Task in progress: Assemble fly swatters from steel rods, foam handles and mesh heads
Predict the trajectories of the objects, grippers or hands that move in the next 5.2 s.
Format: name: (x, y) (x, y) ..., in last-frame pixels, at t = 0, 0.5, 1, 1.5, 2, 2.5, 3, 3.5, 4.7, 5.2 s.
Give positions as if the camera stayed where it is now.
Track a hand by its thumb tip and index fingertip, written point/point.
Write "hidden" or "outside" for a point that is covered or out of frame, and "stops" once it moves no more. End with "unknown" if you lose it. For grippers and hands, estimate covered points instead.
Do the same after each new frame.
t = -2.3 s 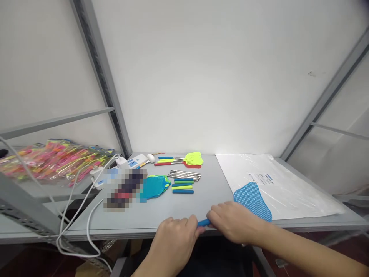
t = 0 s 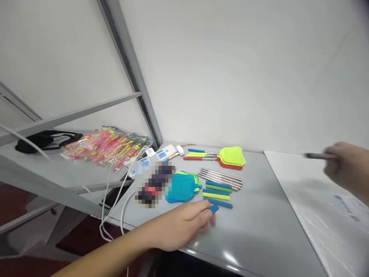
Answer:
blue foam handle: (213, 209) (227, 211) (225, 214) (229, 227) (222, 207) (223, 207) (220, 206) stops
steel rod: (323, 156) (242, 174) (242, 183) (242, 183) (242, 184) (239, 189) (231, 221) (218, 205) (153, 226) (153, 246)
blue mesh swatter head: hidden (311, 178) (290, 176) (300, 183) (292, 184) (298, 190) (299, 208) (260, 196) (265, 186) (195, 233)
left hand: (209, 218)/(208, 236) (223, 212)/(226, 202) (224, 215)/(220, 212) (226, 228)/(226, 228) (215, 211)/(216, 212) (212, 210)/(215, 205) (232, 227)/(233, 208) (215, 210)/(214, 214) (152, 237)/(162, 230) (175, 248)/(181, 250)
right hand: (322, 147)/(317, 162) (250, 174)/(249, 174) (249, 185)/(242, 180) (253, 184)/(246, 179) (254, 185)/(244, 175) (256, 194)/(242, 185) (249, 236)/(232, 225) (253, 189)/(258, 171) (276, 197)/(278, 183) (210, 216)/(205, 197)

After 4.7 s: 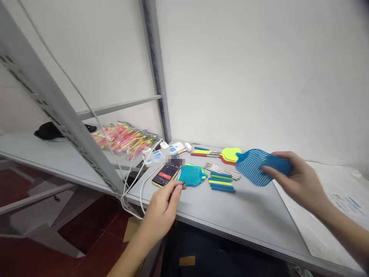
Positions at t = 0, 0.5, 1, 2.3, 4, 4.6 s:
steel rod: (181, 185) (180, 200) (174, 181) (229, 157) hidden hidden
blue mesh swatter head: (261, 167) (208, 199) (193, 194) (189, 174) stops
yellow foam handle: (202, 152) (202, 152) (202, 152) hidden (232, 178) (234, 176)
yellow mesh swatter head: (231, 154) (231, 154) (231, 154) (231, 154) (284, 182) (295, 168)
left hand: (182, 190)/(186, 190) (198, 198)/(199, 204) (180, 189)/(181, 188) (212, 160)/(208, 153) (222, 171)/(225, 172) (234, 173)/(219, 178)
right hand: (268, 168)/(269, 160) (222, 180)/(219, 168) (201, 175)/(193, 175) (243, 161)/(239, 163) (242, 184)/(239, 179) (249, 173)/(254, 177)

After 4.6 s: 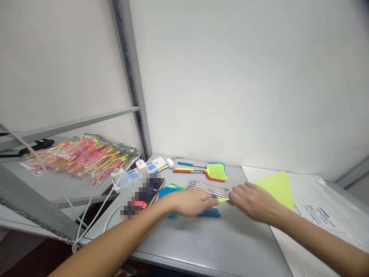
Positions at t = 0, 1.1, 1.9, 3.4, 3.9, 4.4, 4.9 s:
yellow foam handle: (219, 201) (214, 217) stops
steel rod: (229, 200) (224, 206) (220, 225) hidden outside (158, 263) (154, 243)
yellow mesh swatter head: (277, 189) (271, 199) (247, 223) (232, 228) (261, 166) (170, 192) (170, 199)
left hand: (218, 203)/(202, 209) (209, 217)/(210, 213) (214, 226)/(213, 226) (213, 236)/(215, 242) (201, 235)/(201, 256) (162, 216)/(167, 223) (144, 210)/(151, 218)
right hand: (233, 197)/(239, 201) (233, 207)/(238, 208) (234, 231)/(238, 212) (229, 230)/(228, 218) (259, 184)/(253, 186) (183, 191)/(184, 189) (190, 197)/(176, 203)

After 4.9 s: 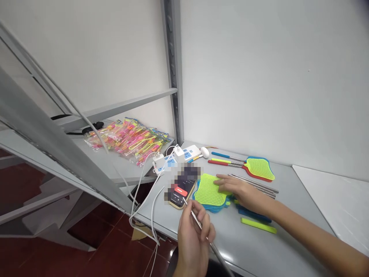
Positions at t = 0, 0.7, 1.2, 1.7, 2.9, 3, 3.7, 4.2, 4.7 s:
steel rod: (205, 235) (258, 180) (250, 174) hidden hidden hidden hidden hidden hidden
yellow foam handle: (221, 160) (221, 160) (221, 160) (221, 160) (304, 220) (310, 214) (310, 262) (288, 238) (276, 219)
steel rod: (237, 164) (237, 164) (237, 164) (236, 161) hidden hidden (341, 249) (320, 217) (313, 233)
yellow mesh swatter head: (259, 168) (259, 168) (259, 168) (261, 161) outside outside outside outside outside
left hand: (192, 200)/(200, 209) (264, 200)/(252, 186) (291, 238)/(276, 196) (290, 229)/(273, 189) (335, 228)/(315, 226) (350, 229)/(319, 228) (329, 264)/(302, 276) (296, 243)/(292, 241) (266, 217)/(271, 220)
right hand: (234, 192)/(219, 196) (284, 187)/(276, 189) (267, 177)/(262, 178) (236, 163)/(235, 161) (319, 224)/(327, 235) (328, 223)/(334, 232) outside (342, 215)/(340, 217) (333, 227)/(326, 227)

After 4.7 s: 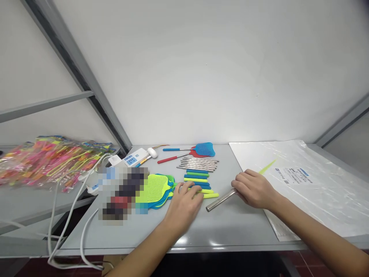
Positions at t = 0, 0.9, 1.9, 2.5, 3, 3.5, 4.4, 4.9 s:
steel rod: (226, 197) (201, 212) (182, 232) (180, 203) (202, 163) (195, 157) (197, 157) hidden
yellow mesh swatter head: (267, 167) (255, 220) (146, 192) (153, 189) stops
left hand: (199, 198)/(203, 199) (212, 216)/(216, 210) (216, 248)/(202, 240) (214, 217)/(207, 228) (186, 151)/(199, 151) (216, 179)/(212, 170) (219, 183)/(208, 169) (222, 187)/(209, 169)
right hand: (234, 187)/(234, 188) (234, 218)/(239, 206) (155, 189)/(155, 189) (181, 187)/(176, 189) (214, 170)/(209, 170) (205, 157)/(201, 158) (202, 157)/(201, 158) (198, 159)/(200, 162)

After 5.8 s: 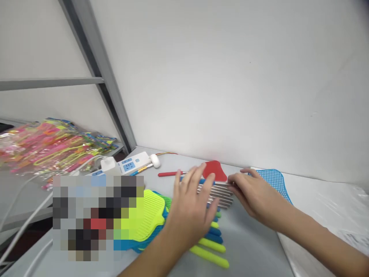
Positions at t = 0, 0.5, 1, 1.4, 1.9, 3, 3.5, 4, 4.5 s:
blue foam handle: (203, 182) (251, 238) outside outside outside outside stops
steel rod: (224, 184) (249, 194) (283, 208) (323, 224) (261, 276) outside outside outside outside
blue mesh swatter head: (273, 184) (339, 253) (302, 217) outside outside (318, 274) (263, 276) (242, 260) (227, 258)
left hand: (216, 199)/(215, 179) (250, 245)/(237, 243) outside outside outside outside outside outside outside
right hand: (233, 185)/(229, 189) (253, 244)/(267, 254) outside (342, 241)/(338, 236) outside outside outside outside outside

